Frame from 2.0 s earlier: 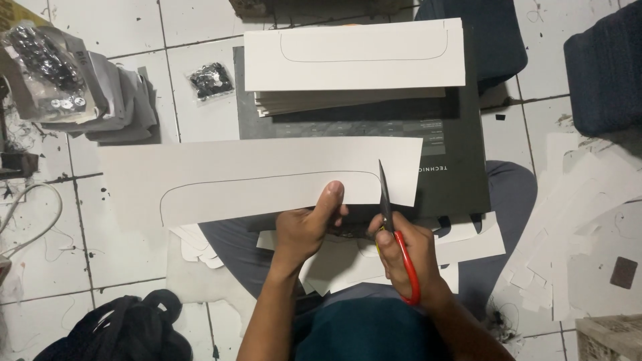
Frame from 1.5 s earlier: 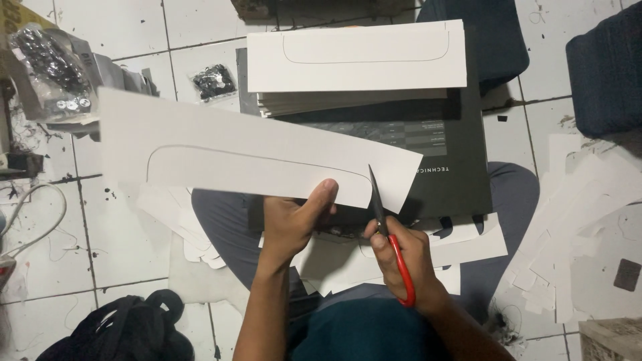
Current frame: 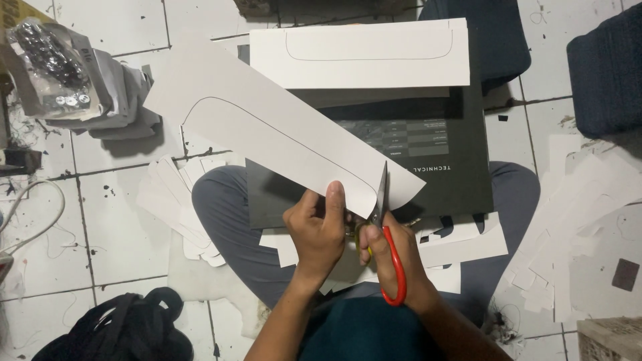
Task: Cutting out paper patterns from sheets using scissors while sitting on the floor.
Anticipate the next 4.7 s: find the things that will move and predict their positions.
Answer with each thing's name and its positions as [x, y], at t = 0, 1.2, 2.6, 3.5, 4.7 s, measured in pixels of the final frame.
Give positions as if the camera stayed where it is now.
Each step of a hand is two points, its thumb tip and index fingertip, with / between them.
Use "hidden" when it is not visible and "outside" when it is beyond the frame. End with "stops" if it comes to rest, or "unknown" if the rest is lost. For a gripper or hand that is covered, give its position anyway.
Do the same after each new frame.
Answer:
red and yellow handled scissors: [380, 225] [372, 228] [366, 235] [380, 231] [386, 233]
white paper pattern sheet: [279, 140] [303, 116] [313, 116] [352, 138] [351, 146]
left hand: [339, 185]/[341, 210] [336, 181]/[333, 196] [328, 185]/[320, 207] [354, 200]/[351, 221] [353, 199]/[350, 224]
right hand: [372, 229]/[361, 241] [367, 233]/[352, 239] [362, 242]/[357, 257] [371, 241]/[361, 243] [368, 233]/[368, 239]

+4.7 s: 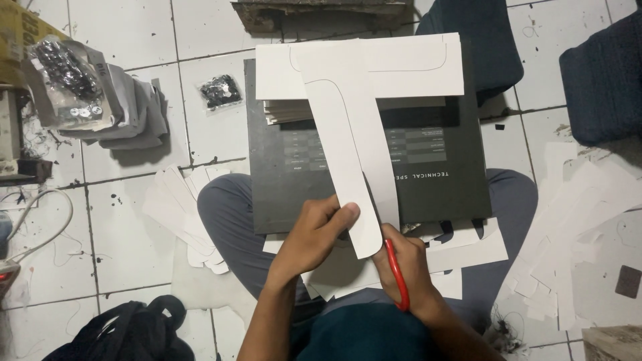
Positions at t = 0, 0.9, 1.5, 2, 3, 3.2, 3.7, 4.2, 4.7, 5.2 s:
white paper pattern sheet: [351, 155] [350, 181] [351, 183] [352, 206] [359, 223] [357, 223] [369, 257] [368, 257] [366, 258] [364, 262]
left hand: [354, 207]/[350, 231] [343, 192]/[336, 219] [343, 193]/[343, 216] [330, 185]/[330, 206] [343, 194]/[339, 216] [341, 194]/[345, 205] [344, 197]/[345, 215] [346, 197]/[347, 215] [349, 197]/[349, 216] [353, 200]/[346, 225]
right hand: [369, 240]/[369, 247] [361, 256]/[361, 245] [363, 255]/[365, 246] [361, 261]/[357, 241] [366, 254]/[367, 252] [367, 253]/[366, 251] [368, 247]/[363, 231] [369, 245]/[364, 235] [366, 242]/[363, 236] [376, 240]/[365, 237]

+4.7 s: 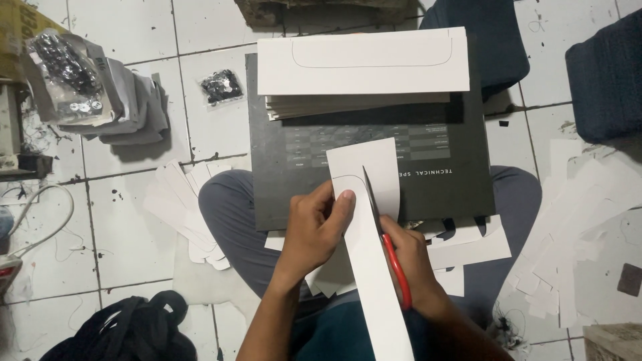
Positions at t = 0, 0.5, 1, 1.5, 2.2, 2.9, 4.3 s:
red and yellow handled scissors: [383, 233] [382, 230] [387, 231] [386, 231] [388, 231] [387, 236] [396, 224]
white paper pattern sheet: [367, 256] [365, 261] [336, 251] [353, 259] [349, 259] [327, 259] [318, 240]
left hand: [350, 195]/[350, 214] [355, 198]/[347, 222] [346, 189]/[347, 203] [357, 201]/[359, 212] [359, 201]/[360, 211] [353, 204]/[350, 216] [357, 221]/[353, 240]
right hand: [367, 240]/[364, 233] [377, 238]/[366, 235] [377, 234]/[365, 239] [377, 234]/[364, 225] [380, 233]/[365, 232] [377, 240]/[367, 250] [391, 226]/[372, 235]

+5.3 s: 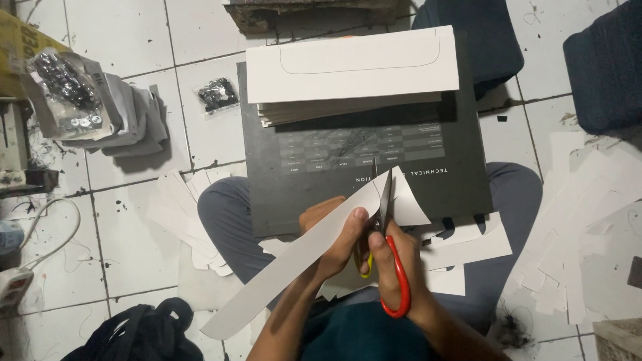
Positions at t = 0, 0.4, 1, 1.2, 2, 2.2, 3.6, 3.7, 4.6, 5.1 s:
red and yellow handled scissors: [383, 233] [381, 235] [379, 235] [378, 235] [376, 235] [377, 236] [361, 229] [357, 230] [417, 231] [401, 226]
white paper pattern sheet: [296, 259] [286, 255] [276, 247] [271, 244] [265, 240] [265, 237] [219, 167] [170, 189] hidden hidden
U-shaped white paper offcut: hidden hidden hidden hidden hidden hidden [340, 236] [340, 236] [373, 266] [366, 302]
left hand: [362, 213]/[362, 230] [357, 216]/[359, 232] [351, 211]/[346, 232] [348, 210]/[340, 231] [344, 211]/[339, 229] [343, 210]/[340, 230] [242, 233]/[260, 237] [193, 247]/[217, 251] [377, 266]/[375, 250] [344, 168]/[346, 144]
right hand: [376, 236]/[360, 242] [374, 240]/[357, 238] [370, 240]/[358, 244] [367, 240]/[356, 244] [369, 241]/[356, 248] [369, 240]/[357, 247] [347, 237]/[345, 247] [344, 239]/[340, 246] [402, 235]/[393, 237] [387, 232]/[380, 236]

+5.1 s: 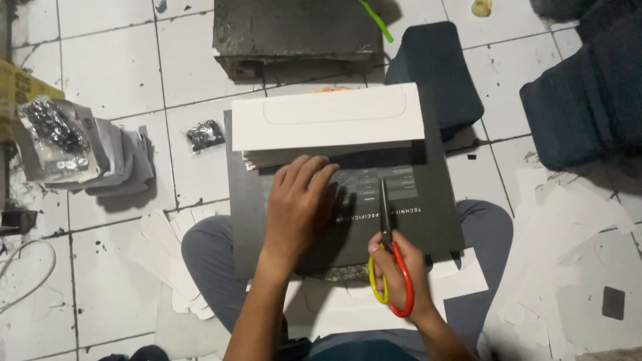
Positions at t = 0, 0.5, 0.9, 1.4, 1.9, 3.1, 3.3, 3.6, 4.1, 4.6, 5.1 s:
red and yellow handled scissors: [387, 241] [382, 233] [382, 232] [397, 245] [458, 229] [407, 224] [383, 251] [377, 253] stops
white paper pattern sheet: [328, 118] [337, 127] [340, 122] [335, 187] [330, 203] [290, 210] [272, 215] [273, 224] [270, 227] stops
left hand: [332, 186]/[333, 163] [336, 153]/[332, 124] [334, 148]/[333, 125] [317, 193]/[320, 182] [332, 214]/[333, 210] [327, 214]/[337, 229] [319, 213]/[333, 231] [330, 221]/[342, 242] [330, 222]/[343, 230] [329, 222]/[339, 229] [327, 222]/[337, 229]
right hand: [374, 247]/[368, 251] [370, 241]/[365, 242] [370, 240]/[365, 246] [399, 233]/[385, 235] [449, 228]/[435, 220] [398, 224]/[386, 233] [372, 260]/[357, 248] [367, 258]/[353, 249] stops

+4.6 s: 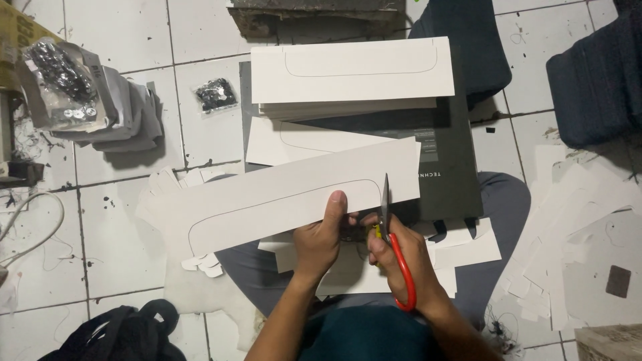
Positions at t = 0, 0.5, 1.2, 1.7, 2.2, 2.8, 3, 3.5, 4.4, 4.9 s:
red and yellow handled scissors: [386, 231] [386, 232] [387, 231] [388, 232] [384, 232] [378, 233] [367, 236] [370, 229] [368, 232] [363, 236]
white paper pattern sheet: [279, 200] [278, 201] [278, 201] [278, 201] [277, 194] [305, 161] [280, 160] [285, 160] [281, 140] [286, 135]
left hand: [340, 198]/[350, 206] [339, 198]/[348, 206] [341, 198]/[351, 207] [340, 198]/[350, 206] [335, 200]/[343, 202] [331, 195]/[339, 210] [326, 185]/[326, 222] [333, 193]/[326, 229] [331, 187]/[323, 217] [326, 188]/[319, 210]
right hand: [376, 239]/[362, 226] [377, 238]/[361, 228] [377, 237]/[362, 228] [380, 238]/[367, 239] [378, 238]/[365, 243] [370, 233]/[354, 237] [361, 238]/[344, 241] [366, 231]/[347, 238] [364, 234]/[350, 244] [360, 243]/[351, 257]

